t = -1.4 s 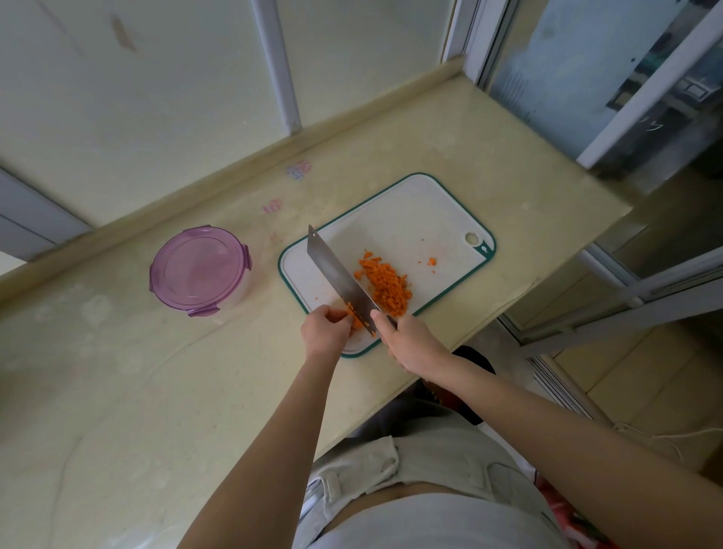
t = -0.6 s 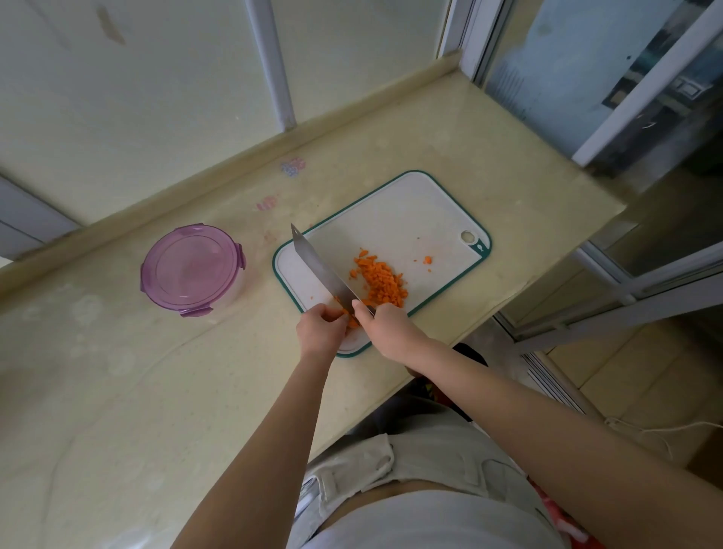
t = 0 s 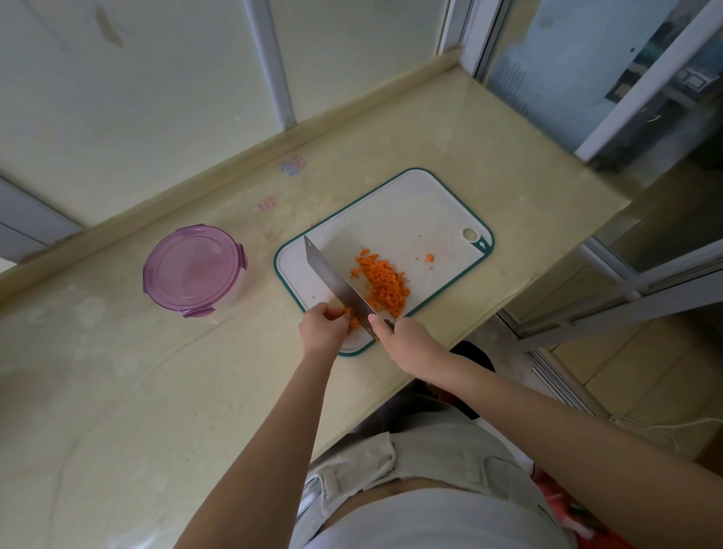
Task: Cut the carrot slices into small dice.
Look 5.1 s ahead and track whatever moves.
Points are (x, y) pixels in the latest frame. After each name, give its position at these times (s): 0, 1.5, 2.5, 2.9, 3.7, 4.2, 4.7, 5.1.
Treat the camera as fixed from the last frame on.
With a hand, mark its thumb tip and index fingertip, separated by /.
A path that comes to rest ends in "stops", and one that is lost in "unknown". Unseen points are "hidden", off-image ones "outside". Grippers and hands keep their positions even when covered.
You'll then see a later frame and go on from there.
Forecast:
right hand: (369, 316)/(385, 346) (365, 304)/(391, 337) (361, 302)/(371, 326) (354, 299)/(358, 318) (360, 315)/(378, 347) (360, 298)/(384, 332) stops

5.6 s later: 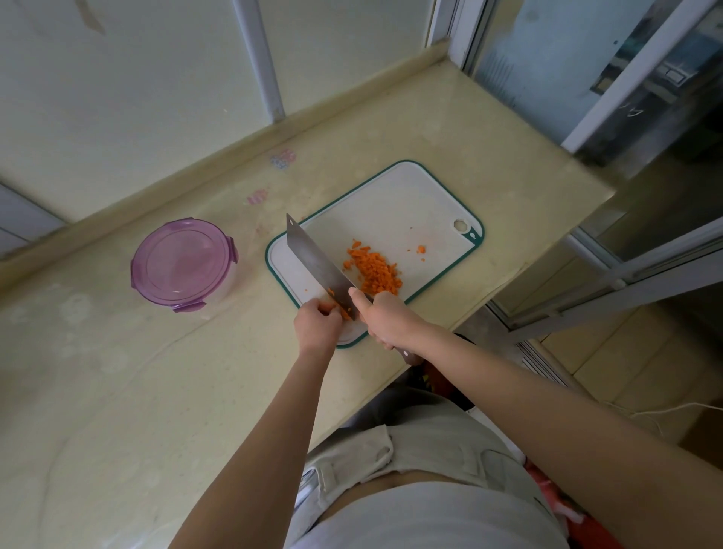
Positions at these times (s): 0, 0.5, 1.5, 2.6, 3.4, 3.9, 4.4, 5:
steel cleaver with wooden handle: (328, 275) (332, 280) (325, 278) (348, 266) (354, 291) (354, 325) (353, 312) (356, 253)
bunch of carrot slices and strips: (342, 311) (343, 311) (346, 305) (346, 303) (350, 307) (362, 293) (355, 292) (355, 292)
left hand: (331, 310)/(334, 312) (331, 310)/(334, 312) (333, 308)/(335, 313) (334, 308)/(333, 311) (282, 256)/(284, 242) (374, 301)/(370, 291) (348, 244)/(349, 242) (322, 284)/(321, 280)
right hand: (350, 287)/(371, 320) (353, 295)/(377, 328) (346, 294)/(355, 318) (369, 285)/(387, 313) (382, 321)/(408, 322) (383, 336)/(398, 320) (379, 330)/(399, 322) (373, 285)/(393, 306)

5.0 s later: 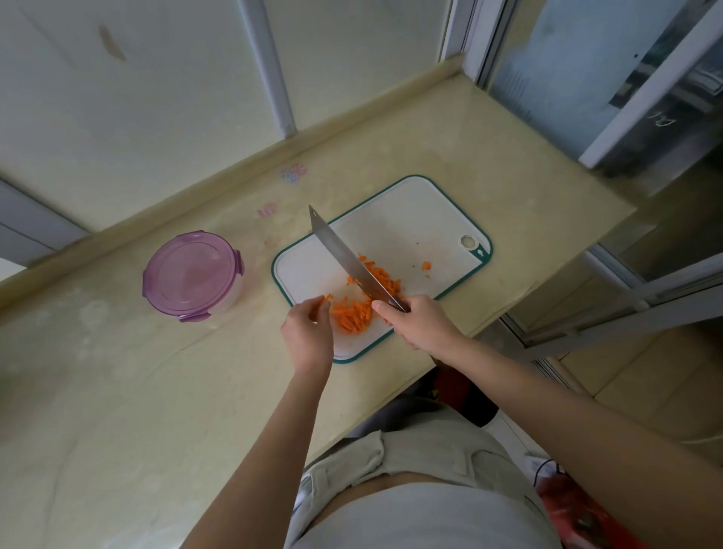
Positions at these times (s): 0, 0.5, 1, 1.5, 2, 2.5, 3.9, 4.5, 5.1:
steel cleaver with wooden handle: (357, 269) (360, 267) (366, 268) (361, 270) (360, 275) (357, 273) (350, 279) (343, 280) (349, 271)
bunch of carrot slices and strips: (351, 315) (360, 308) (362, 304) (351, 308) (347, 307) (346, 311) (352, 310) (352, 309) (346, 310)
left hand: (323, 299)/(323, 295) (374, 300)/(339, 295) (358, 306)/(352, 295) (357, 310)/(343, 281) (358, 306)/(332, 283) (336, 323)/(334, 297) (354, 311)/(350, 298) stops
right hand: (372, 303)/(393, 324) (377, 300)/(390, 325) (382, 302)/(395, 327) (378, 305)/(393, 330) (373, 307)/(387, 332) (371, 307)/(384, 332) (376, 290)/(381, 332) (364, 300)/(383, 340) (373, 284)/(384, 328)

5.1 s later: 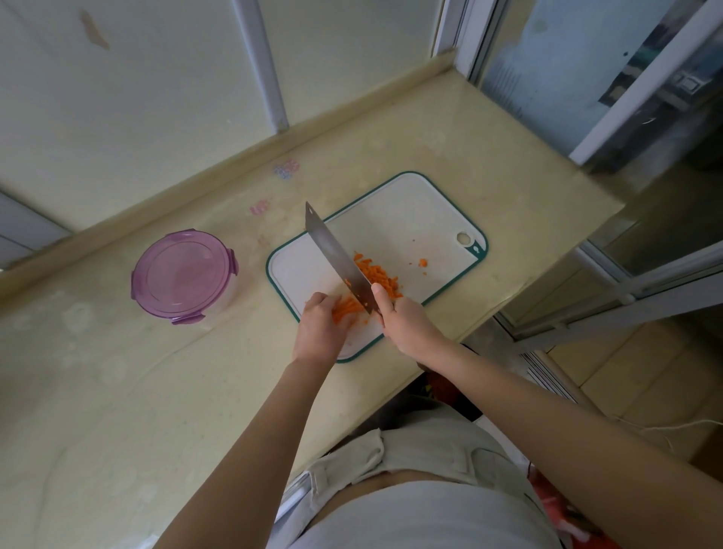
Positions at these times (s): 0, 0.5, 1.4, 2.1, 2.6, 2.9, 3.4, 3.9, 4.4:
steel cleaver with wooden handle: (348, 269) (338, 282) (344, 274) (333, 285) (326, 283) (338, 273) (336, 284) (331, 284) (338, 280)
left hand: (348, 309)/(343, 299) (341, 308)/(345, 306) (340, 307)/(339, 308) (341, 318)/(340, 317) (345, 318)/(342, 315) (345, 318)/(343, 307) (339, 314)/(345, 310) (337, 315)/(344, 312) (341, 313)/(341, 306)
right hand: (372, 283)/(384, 327) (363, 293)/(388, 332) (370, 285)/(383, 327) (361, 298)/(387, 335) (354, 301)/(377, 338) (366, 284)/(382, 325) (362, 293)/(381, 334) (358, 301)/(384, 339) (365, 288)/(386, 328)

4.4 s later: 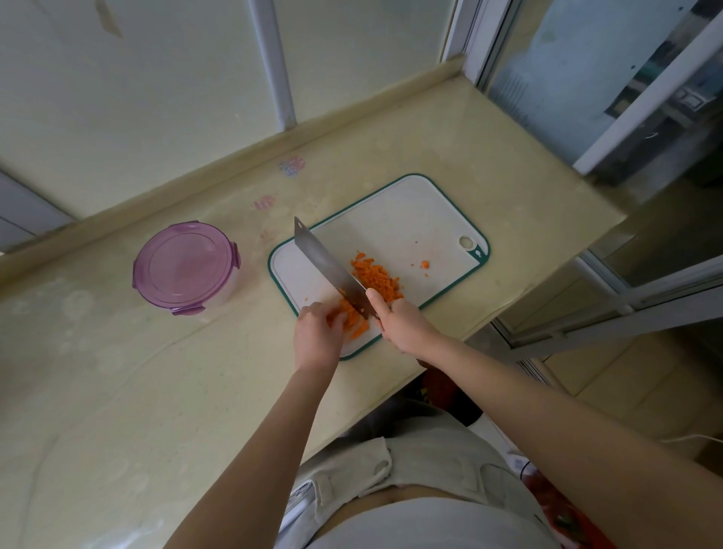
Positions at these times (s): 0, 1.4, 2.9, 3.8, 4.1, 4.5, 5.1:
left hand: (341, 311)/(342, 304) (358, 326)/(336, 294) (344, 353)/(342, 323) (346, 321)/(335, 309) (337, 336)/(335, 317) (341, 344)/(336, 323) (343, 338)/(337, 323)
right hand: (366, 287)/(386, 327) (363, 295)/(389, 332) (354, 297)/(371, 333) (367, 296)/(386, 334) (365, 302)/(388, 343) (356, 305)/(381, 344) (358, 294)/(380, 335)

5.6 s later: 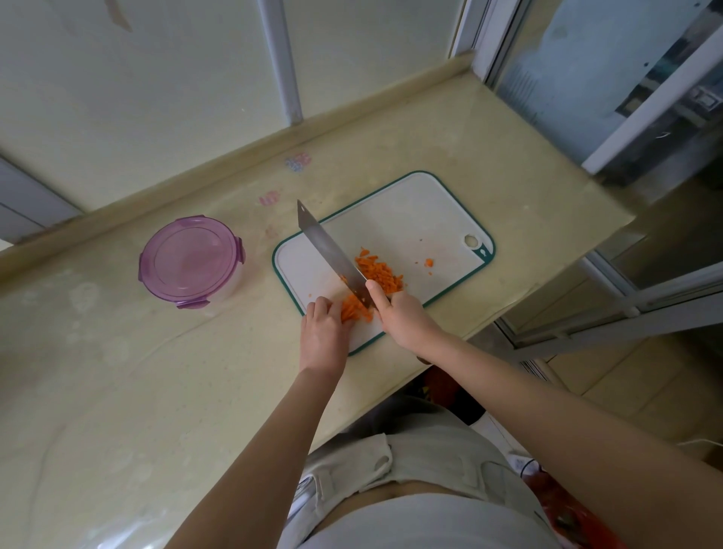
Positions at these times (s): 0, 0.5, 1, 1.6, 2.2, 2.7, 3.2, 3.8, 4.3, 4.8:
steel cleaver with wooden handle: (342, 266) (344, 280) (337, 286) (344, 279) (351, 272) (339, 289) (331, 287) (347, 273) (337, 280) (328, 285)
left hand: (347, 317)/(339, 306) (340, 310)/(337, 303) (334, 307)/(341, 305) (336, 309)/(342, 307) (341, 319)/(336, 299) (335, 321)/(335, 308) (334, 330)/(336, 317) (341, 319)/(342, 308) stops
right hand: (367, 279)/(384, 323) (370, 294)/(386, 335) (361, 303)/(375, 332) (370, 291)/(385, 333) (377, 284)/(390, 328) (364, 304)/(382, 347) (354, 310)/(373, 342) (373, 287)/(391, 329) (362, 296)/(378, 336) (352, 304)/(366, 337)

